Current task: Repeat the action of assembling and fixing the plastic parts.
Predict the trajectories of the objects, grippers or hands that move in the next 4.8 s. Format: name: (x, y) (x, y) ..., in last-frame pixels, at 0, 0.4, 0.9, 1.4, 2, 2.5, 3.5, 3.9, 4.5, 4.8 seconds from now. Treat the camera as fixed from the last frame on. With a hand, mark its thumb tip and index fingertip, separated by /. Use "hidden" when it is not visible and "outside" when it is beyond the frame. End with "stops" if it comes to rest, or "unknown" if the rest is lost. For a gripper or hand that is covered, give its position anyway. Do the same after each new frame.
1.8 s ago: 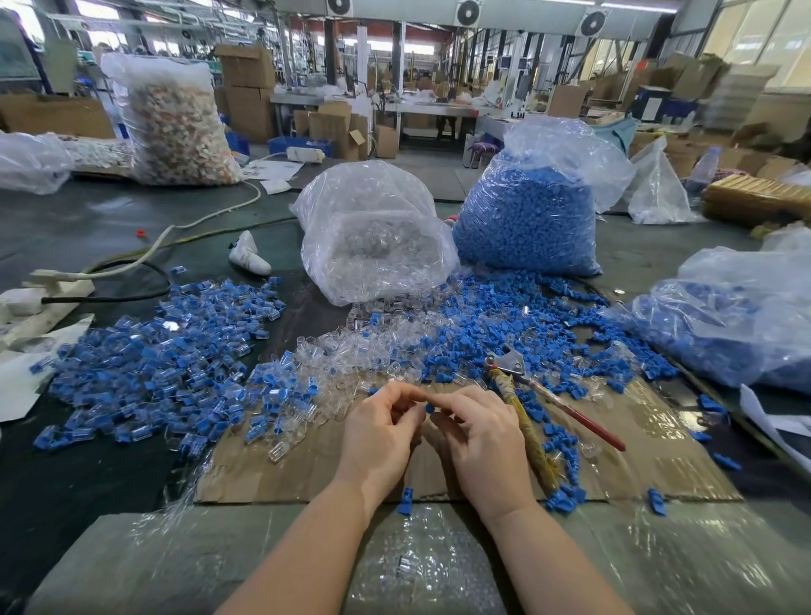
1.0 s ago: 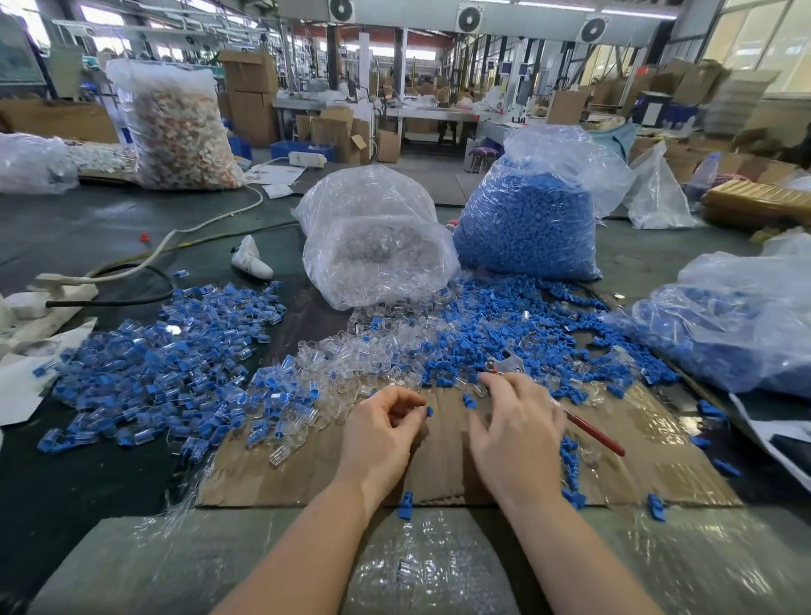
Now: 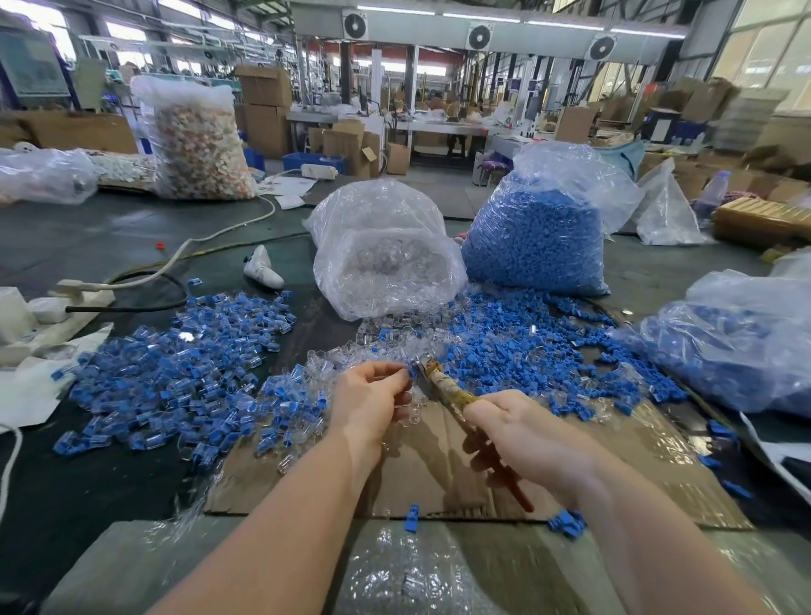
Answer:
pliers with one red and one yellow-taped handle: (466, 412) (459, 424) (456, 426) (461, 424) (553, 418) (554, 419) (574, 427) stops
small blue plastic insert: hidden hidden hidden hidden (475, 415) (475, 415) hidden hidden (443, 427) (442, 428)
left hand: (406, 375)/(409, 371) (398, 375)/(402, 373) (399, 378)/(402, 373) (401, 383)/(404, 378) (335, 375)/(340, 360) (417, 405)/(420, 392) (415, 410)/(419, 384) (425, 420)/(426, 408) (412, 419)/(421, 386) (427, 421)/(429, 399)
right hand: (463, 408)/(467, 427) (459, 448)/(453, 439) (460, 449)/(445, 440) (462, 458)/(464, 449) (529, 422)/(563, 402) (535, 421)/(574, 384) (456, 408)/(443, 404) (442, 434)/(444, 417) stops

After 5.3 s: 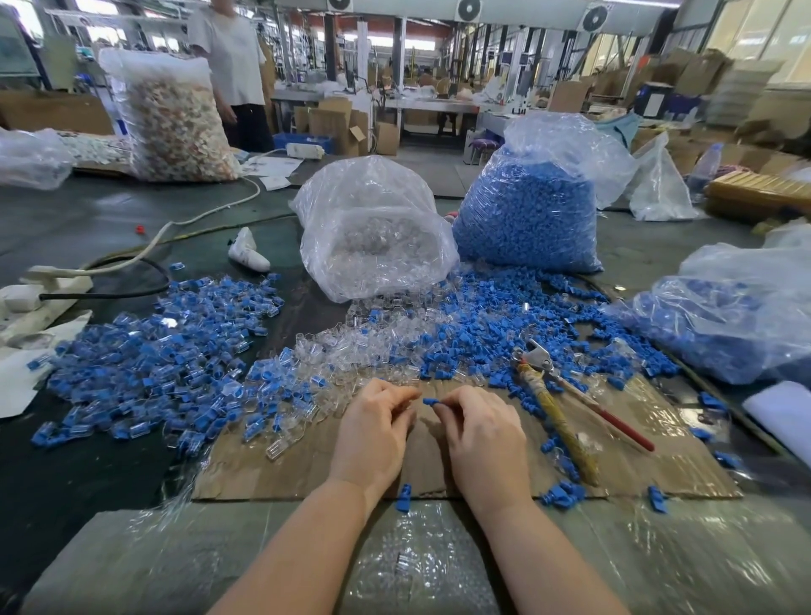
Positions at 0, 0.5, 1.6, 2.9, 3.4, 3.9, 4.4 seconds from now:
pliers with one red and one yellow-taped handle: (568, 403) (568, 403) (568, 403) (471, 399) (463, 409) (466, 417) (476, 408)
small blue plastic insert: (431, 401) (424, 407) (423, 410) (413, 361) (404, 367) (407, 373) hidden
left hand: (414, 404)/(421, 379) (411, 402)/(420, 393) (423, 407)/(425, 400) (407, 369)/(408, 362) (400, 372)/(397, 366) (401, 377)/(401, 368) (393, 375)/(392, 367)
right hand: (435, 401)/(439, 412) (429, 406)/(437, 422) (430, 415)/(431, 391) (457, 401)/(477, 429) (464, 442)/(460, 436) (465, 436)/(467, 441) (464, 448)/(442, 424)

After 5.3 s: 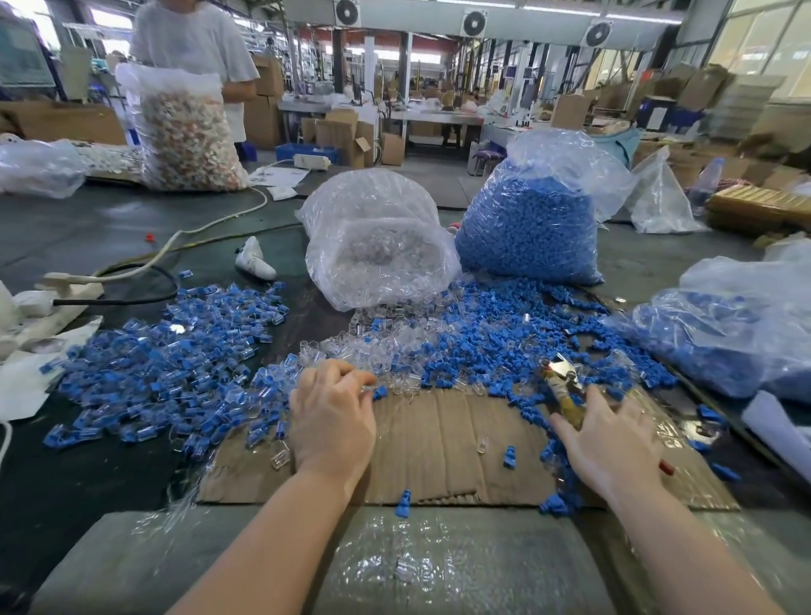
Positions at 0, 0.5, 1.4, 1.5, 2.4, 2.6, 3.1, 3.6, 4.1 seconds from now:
pliers with one red and one yellow-taped handle: (573, 408) (586, 419) stops
small clear plastic housing: hidden hidden (453, 410) (445, 410) (435, 407) (415, 403) (420, 407) (425, 411) (433, 416)
left hand: (368, 387)/(370, 372) (433, 404)/(434, 394) (437, 408)/(437, 400) (442, 409)/(439, 396) (437, 409)/(435, 400) (425, 407)/(426, 381) (422, 410)/(434, 394) (425, 408)/(433, 401) (433, 413)/(441, 409)
right hand: (549, 408)/(590, 390) (528, 391)/(531, 365) (457, 402)/(446, 396) (452, 400)/(441, 395) (446, 408)/(437, 397) (456, 402)/(442, 397) (459, 413)/(446, 397) (442, 413)/(446, 424) (440, 420)/(451, 433)

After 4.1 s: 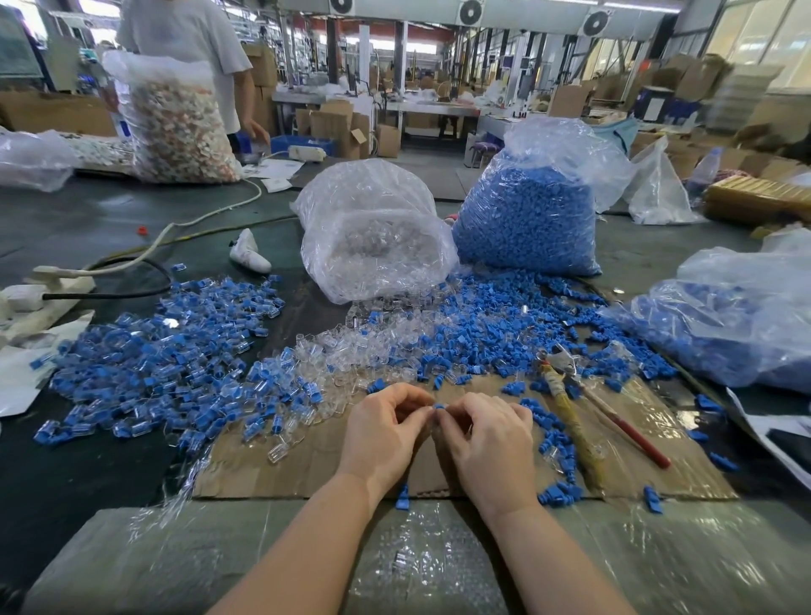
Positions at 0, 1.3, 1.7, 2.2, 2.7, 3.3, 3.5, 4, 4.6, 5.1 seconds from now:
pliers with one red and one yellow-taped handle: (585, 410) (585, 410) (566, 384) (570, 392) (477, 395) (449, 403) (450, 402) (454, 403) (562, 388) (577, 395)
small blue plastic insert: (438, 407) (434, 409) (428, 395) (420, 378) (413, 361) (395, 361) (396, 360) (399, 364) hidden hidden
left hand: (431, 405)/(439, 401) (433, 406)/(437, 399) (432, 403)/(436, 399) (428, 400)/(432, 395) (406, 366)/(407, 361) (389, 366)/(389, 360) (389, 365)/(389, 360) (392, 366)/(391, 360) (299, 358)/(304, 345) (389, 378)/(395, 365)
right hand: (438, 412)/(449, 426) (439, 419)/(441, 396) (562, 391)/(603, 383) (569, 398)/(596, 402) (478, 429)/(467, 422) (453, 437)/(452, 430) (453, 434)/(453, 427) (455, 435)/(461, 424) (544, 400)/(577, 376) (556, 400)/(599, 374)

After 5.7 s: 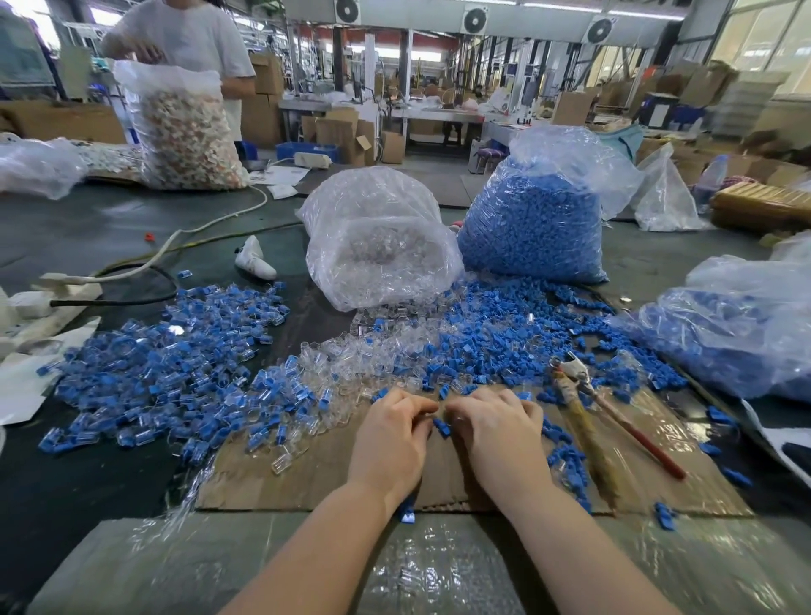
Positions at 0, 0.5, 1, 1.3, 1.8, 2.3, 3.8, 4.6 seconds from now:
pliers with one red and one yellow-taped handle: (598, 421) (598, 421) (598, 421) (598, 421) (598, 421) (598, 421) (583, 406) (503, 405)
small blue plastic insert: (442, 427) (442, 427) (446, 410) (444, 410) (441, 421) (437, 419) (437, 418) (420, 377)
left hand: (431, 408)/(439, 390) (430, 409)/(433, 404) (428, 409)/(435, 407) (429, 411)/(435, 401) (435, 418)/(443, 410) (428, 414)/(438, 402) (433, 414)/(437, 408) (417, 384)/(417, 377)
right hand: (459, 401)/(440, 393) (440, 398)/(440, 393) (458, 409)/(451, 402) (449, 414)/(447, 418) (442, 421)/(450, 432) (434, 427)/(436, 406) (570, 413)/(623, 400) (512, 436)/(498, 433)

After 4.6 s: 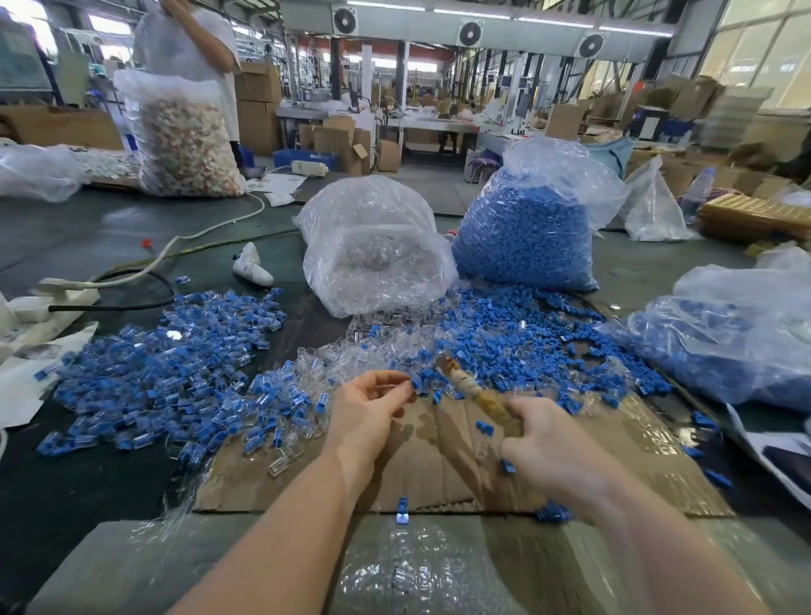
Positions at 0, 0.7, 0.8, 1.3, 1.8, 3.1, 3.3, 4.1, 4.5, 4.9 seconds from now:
pliers with one red and one yellow-taped handle: (494, 408) (452, 423) (454, 421) (454, 428) (472, 422) (586, 424) stops
small blue plastic insert: (414, 382) (398, 375) (397, 372) (400, 378) (396, 376) hidden hidden hidden hidden hidden
small blue plastic insert: hidden hidden hidden hidden hidden (490, 415) (486, 410) (454, 409) (438, 408) (438, 413)
left hand: (412, 388)/(411, 382) (391, 376)/(393, 372) (391, 373)/(393, 370) (393, 383)/(395, 378) (388, 379)/(391, 373) (432, 408)/(436, 394) (433, 413)/(437, 400) (433, 407)/(442, 385) (433, 410)/(435, 397) (419, 412)/(428, 397)
right hand: (503, 439)/(490, 435) (463, 466)/(440, 455) (466, 462)/(443, 450) (463, 460)/(444, 457) (452, 448)/(447, 448) (506, 408)/(494, 396) (497, 402)/(486, 400) (486, 391)/(477, 389) (449, 409)/(441, 401) (445, 412)/(444, 413)

